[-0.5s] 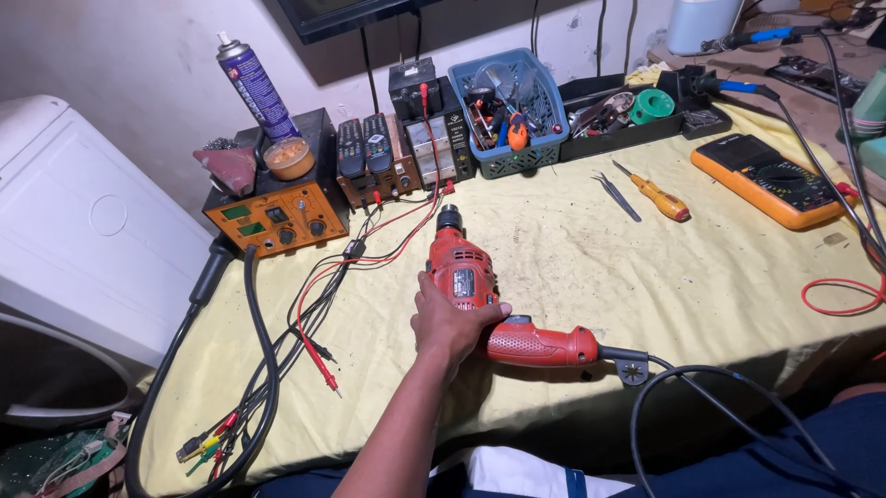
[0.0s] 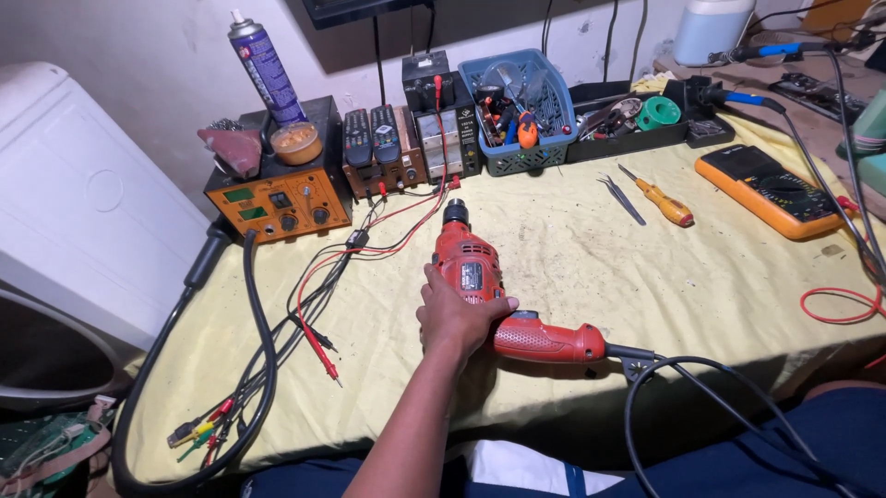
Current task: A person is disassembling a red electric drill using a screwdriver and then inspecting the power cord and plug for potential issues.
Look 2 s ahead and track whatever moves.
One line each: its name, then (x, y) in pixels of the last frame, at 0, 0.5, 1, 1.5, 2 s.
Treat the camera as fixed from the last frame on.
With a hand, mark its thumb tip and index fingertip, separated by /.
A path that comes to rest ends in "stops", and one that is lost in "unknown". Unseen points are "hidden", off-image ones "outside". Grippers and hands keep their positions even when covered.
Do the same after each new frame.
red electric drill: (480, 292) (475, 288) (475, 289) (497, 306) (505, 307)
left hand: (514, 303)/(424, 267) (502, 286)/(431, 277) (492, 281)/(456, 291) (472, 250)/(471, 254) (483, 249)/(482, 260)

